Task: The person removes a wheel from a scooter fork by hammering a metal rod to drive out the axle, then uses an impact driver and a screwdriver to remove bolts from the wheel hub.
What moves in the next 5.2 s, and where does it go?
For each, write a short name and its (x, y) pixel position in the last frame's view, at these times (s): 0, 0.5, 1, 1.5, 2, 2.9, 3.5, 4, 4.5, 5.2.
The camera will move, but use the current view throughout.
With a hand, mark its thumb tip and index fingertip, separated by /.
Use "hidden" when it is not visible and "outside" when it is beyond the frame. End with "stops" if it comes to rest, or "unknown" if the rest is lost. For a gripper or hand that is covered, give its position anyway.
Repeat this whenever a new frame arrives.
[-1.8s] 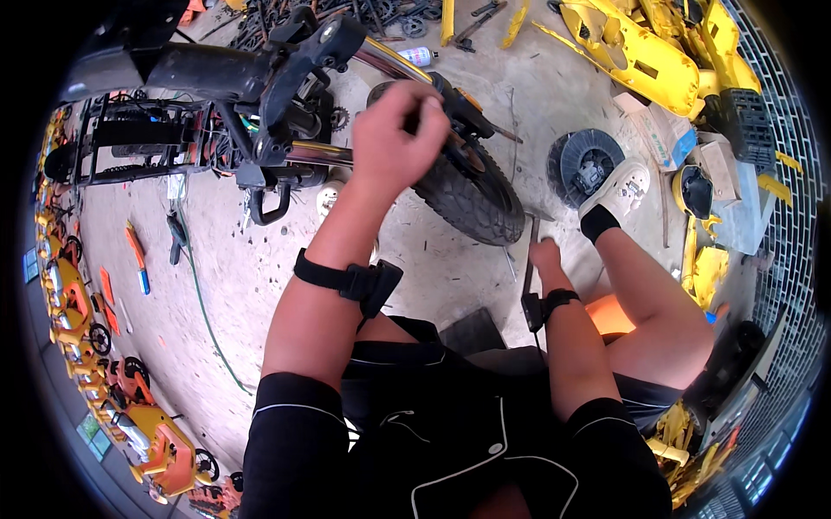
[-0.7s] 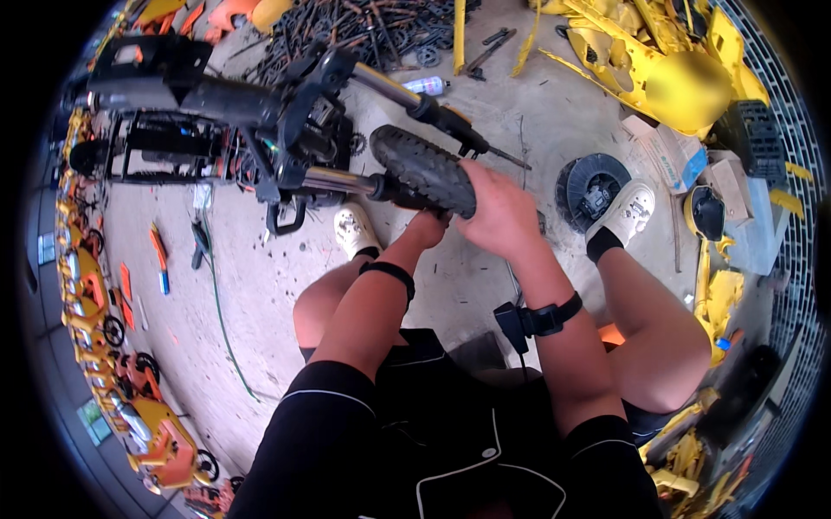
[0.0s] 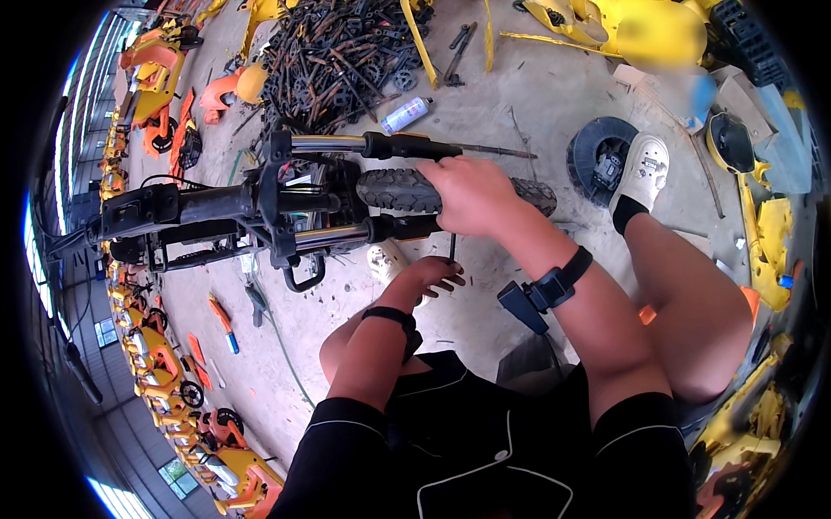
black scooter wheel with tire: (452, 195) (467, 196) (491, 208) (547, 220) (553, 223) (549, 223) (633, 235) (744, 145) (740, 136) (684, 112)
short dark metal rod: (452, 250) (457, 303) (475, 261) (494, 215) (503, 214) (458, 254) stops
cordless impact driver with red battery: (609, 165) (609, 165) (609, 165) (609, 165) (609, 165) (609, 165) (609, 165) (609, 165) (619, 174) (522, 209)
left hand: (459, 267)/(460, 273) (440, 293)/(442, 300) (471, 255)/(470, 268) (490, 224)/(482, 228) (503, 230)/(499, 218) (409, 200)/(398, 211) (391, 206)/(384, 209) (524, 193)/(526, 170) (621, 184)/(625, 171) (547, 206)/(520, 196)
right hand: (451, 203)/(430, 176) (480, 207)/(456, 178) (532, 233)/(523, 193) (561, 223)/(589, 194) (557, 232)/(591, 215) (542, 244)/(574, 224) (641, 248)/(648, 200) (750, 191)/(765, 154) (750, 177)/(760, 144) (698, 134)/(711, 98)

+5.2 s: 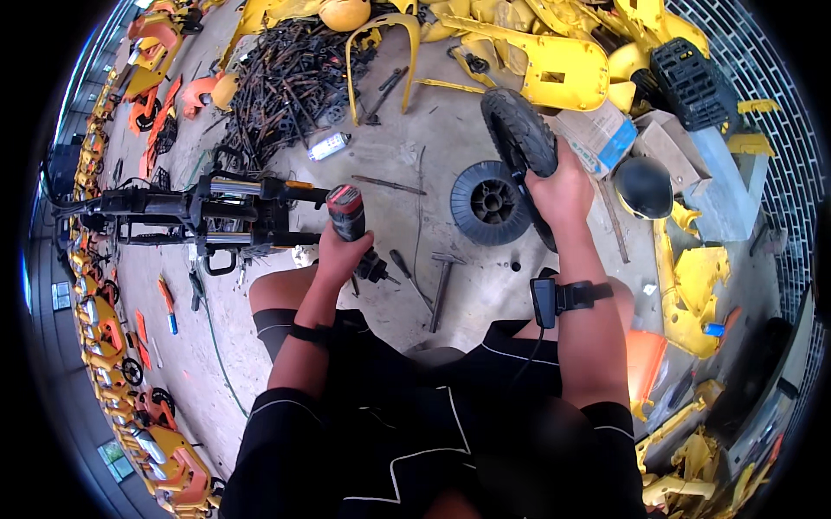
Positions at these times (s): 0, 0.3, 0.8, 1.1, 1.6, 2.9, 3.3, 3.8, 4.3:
black scooter wheel with tire: (523, 156) (499, 196) (488, 216) (494, 218) (497, 217) (452, 231) stops
cordless impact driver with red battery: (356, 236) (353, 243) (353, 246) (344, 254) (319, 241) (336, 242) (361, 282) (406, 312) (460, 266)
left hand: (371, 235)/(355, 226) (367, 246)/(353, 229) (368, 252)/(357, 235) (367, 267)/(356, 247) (351, 269)/(341, 245) (363, 275)/(355, 253) (396, 302)/(407, 286) (439, 324)/(453, 320) (349, 243)/(347, 223)
right hand: (530, 175)/(558, 139) (476, 236)/(481, 214) (458, 261)/(473, 244) (500, 233)/(521, 242) (480, 229)/(514, 198) (444, 251)/(453, 211) (461, 218)/(479, 206) (451, 269)/(432, 288) (483, 278)/(495, 252)

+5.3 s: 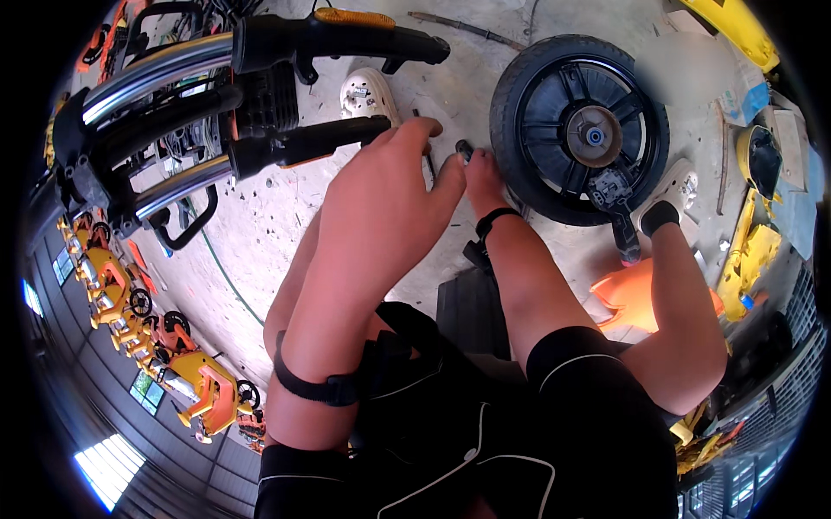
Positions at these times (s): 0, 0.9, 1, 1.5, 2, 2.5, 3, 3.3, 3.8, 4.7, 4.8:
long black-handled screwdriver: (467, 154) (647, 263) (625, 244) (614, 239) (638, 229) (644, 232) (698, 188) (696, 175) (638, 232) (609, 215) (609, 216)
left hand: (451, 161)/(426, 135) (631, 204)/(603, 187) (638, 217)/(613, 218) (621, 213)/(613, 219) (634, 214)/(639, 211) (643, 214)/(648, 219) (670, 244)/(659, 228) (640, 256)/(630, 236) (649, 210)/(640, 232) (622, 274)/(608, 265) (617, 272)/(603, 262)
right hand: (467, 164)/(478, 158) (620, 293)/(637, 260) (603, 275)/(618, 241) (600, 259)/(612, 232) (623, 243)/(632, 219) (628, 238)/(637, 215) (694, 183)/(693, 176) (685, 172)/(688, 164) (626, 259)/(631, 222) (596, 204)/(587, 211) (594, 204)/(584, 210)

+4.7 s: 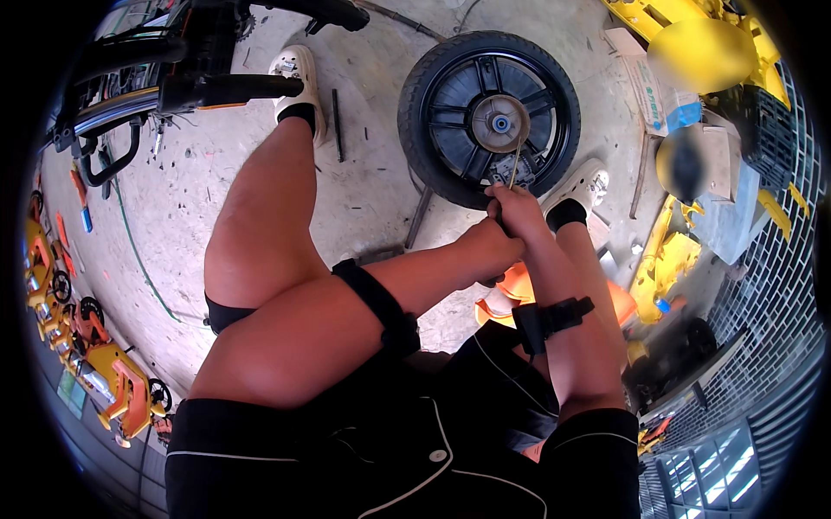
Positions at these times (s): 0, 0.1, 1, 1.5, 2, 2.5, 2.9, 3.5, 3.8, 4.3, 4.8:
cordless impact driver with red battery: (512, 173) (512, 173) (512, 173) (512, 173) (512, 173) (512, 173) (512, 173) (553, 208) (559, 209) (556, 220) (552, 206)
long black-handled screwdriver: (508, 192) (507, 194) (501, 187) (494, 194) (503, 185) (507, 181) (508, 180) (512, 118) (502, 92) (490, 75) (414, 59)
left hand: (519, 247)/(506, 242) (514, 246)/(501, 240) (484, 242)/(476, 229) (473, 249)/(468, 228) (485, 241)/(483, 226) (499, 238)/(489, 227) (496, 232)/(486, 223) (515, 160)/(497, 163) (505, 135)/(491, 138) (488, 115)/(473, 115) (412, 89)/(399, 85)
right hand: (496, 185)/(487, 192) (495, 185)/(484, 192) (495, 178)/(478, 190) (488, 181)/(473, 198) (493, 170)/(481, 183) (485, 168)/(487, 177) (497, 162)/(488, 176) (497, 199)/(523, 189) (504, 194)/(525, 187) (466, 186)/(487, 178) (474, 190)/(482, 179)

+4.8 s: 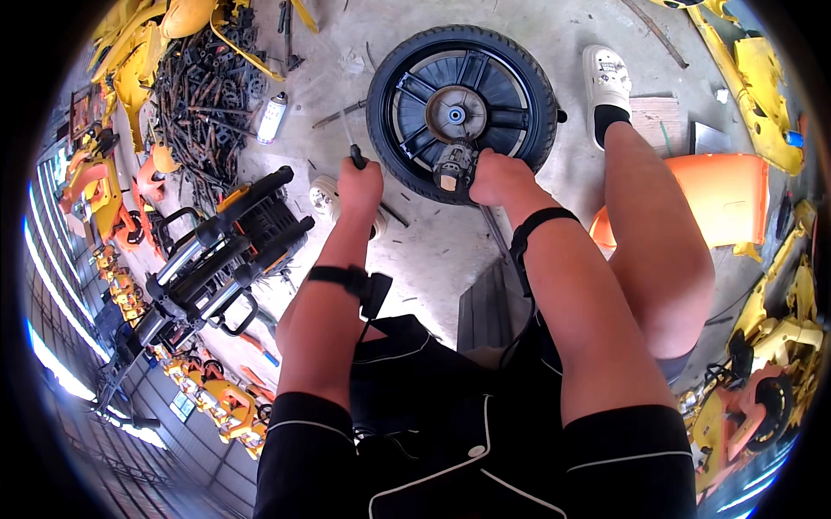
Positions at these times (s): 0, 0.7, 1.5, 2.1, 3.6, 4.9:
cordless impact driver with red battery: (465, 173) (414, 165) (367, 176) (399, 169) (400, 146) (405, 127)
long black-handled screwdriver: (353, 144) (389, 117) (394, 118) (396, 118) (390, 122) (384, 125)
left hand: (370, 162)/(365, 165) (429, 138)/(368, 126) (432, 135)/(373, 127) (433, 137)/(374, 129) (430, 142)/(370, 131) (422, 143)/(368, 133)
right hand: (482, 185)/(490, 168) (488, 173)/(489, 176) (461, 178)/(461, 175) (475, 186)/(474, 178) (449, 185)/(464, 173) (432, 171)/(449, 158)

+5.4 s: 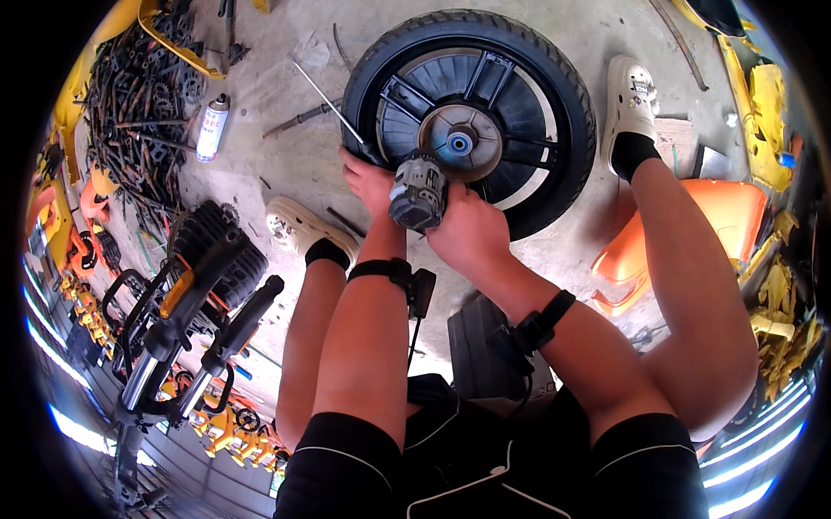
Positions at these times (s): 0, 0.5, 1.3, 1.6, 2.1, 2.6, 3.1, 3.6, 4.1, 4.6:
cordless impact driver with red battery: (422, 196) (420, 199) (420, 201) (413, 206) (419, 205) (413, 195) (411, 181) (412, 189) (410, 182) (416, 173)
right hand: (436, 221)/(454, 203) (433, 223)/(451, 204) (435, 225)/(451, 209) (433, 227)/(446, 208) (436, 226)/(449, 208) (429, 217)/(446, 199) (424, 206)/(445, 187) (422, 210)/(443, 194) (417, 207)/(440, 192) (419, 196)/(444, 182)

